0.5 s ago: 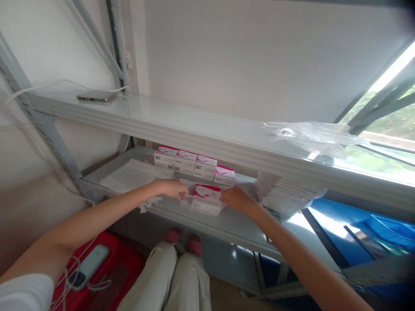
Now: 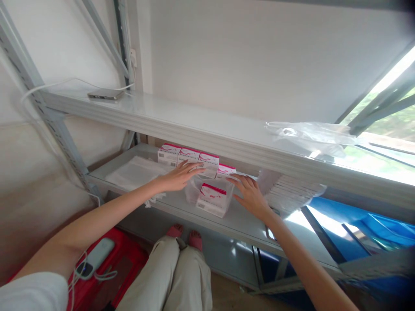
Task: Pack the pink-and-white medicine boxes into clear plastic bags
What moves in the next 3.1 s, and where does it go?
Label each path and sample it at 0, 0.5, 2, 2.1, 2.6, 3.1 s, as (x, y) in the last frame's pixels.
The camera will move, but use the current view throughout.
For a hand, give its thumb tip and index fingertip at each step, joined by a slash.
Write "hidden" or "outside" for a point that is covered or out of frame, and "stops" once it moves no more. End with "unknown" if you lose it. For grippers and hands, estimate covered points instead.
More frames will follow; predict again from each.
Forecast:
pink-and-white medicine box: (212, 199) (211, 197) (204, 195) (204, 196) (201, 202) (204, 201)
left hand: (184, 178)/(201, 174) (201, 216)/(204, 198) (194, 178)/(195, 179) (192, 173)/(193, 177) (194, 173)/(195, 174) (179, 196)/(177, 195)
right hand: (237, 195)/(227, 181) (218, 211)/(217, 208) unknown

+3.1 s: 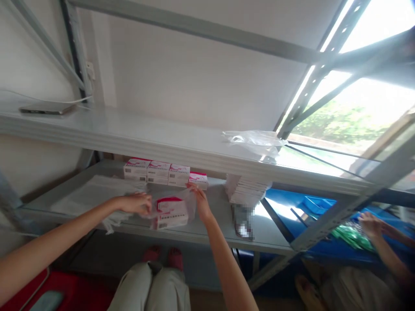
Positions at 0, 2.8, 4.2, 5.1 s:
left hand: (146, 212)/(144, 212) (176, 191)/(178, 193) unknown
right hand: (194, 189)/(188, 187) (187, 193)/(183, 196) (186, 199)/(183, 196) (191, 202)/(192, 206)

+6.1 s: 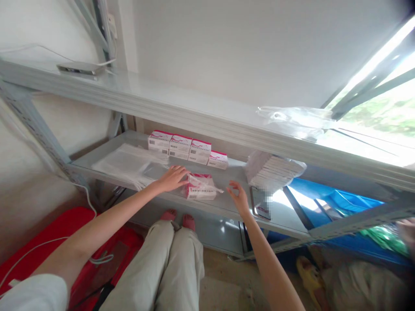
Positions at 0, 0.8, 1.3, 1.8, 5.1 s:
clear plastic bag: (202, 184) (217, 184) (245, 185) (265, 187) (254, 179)
pink-and-white medicine box: (201, 187) (214, 186) (241, 187) (260, 188) (254, 183)
smartphone with yellow back: (261, 202) (264, 206) (279, 229) (274, 222) (166, 188)
left hand: (188, 182)/(190, 175) (205, 198)/(205, 174) unknown
right hand: (230, 188)/(232, 184) (261, 211)/(278, 206) (295, 242)/(283, 236) (287, 236)/(275, 226) (165, 203)/(188, 186)

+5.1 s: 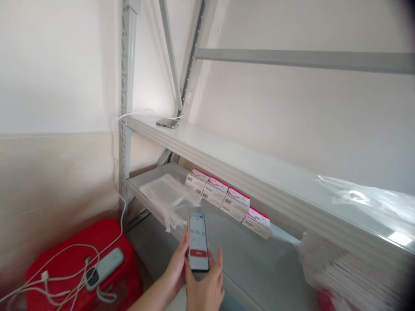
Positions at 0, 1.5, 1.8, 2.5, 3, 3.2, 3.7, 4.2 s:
smartphone with yellow back: (198, 242) hidden (154, 179) stops
stack of clear plastic bags: (167, 198) (177, 206) (177, 207) (179, 209) (177, 208) stops
clear plastic bag: hidden hidden hidden hidden hidden hidden (184, 205) (218, 229)
right hand: (190, 259)/(219, 248) (189, 235)/(186, 224) (189, 237)/(187, 226) (199, 232)/(188, 224) (207, 227)/(207, 212) (248, 223)/(251, 213) (240, 240)/(236, 234) (247, 236)/(242, 225)

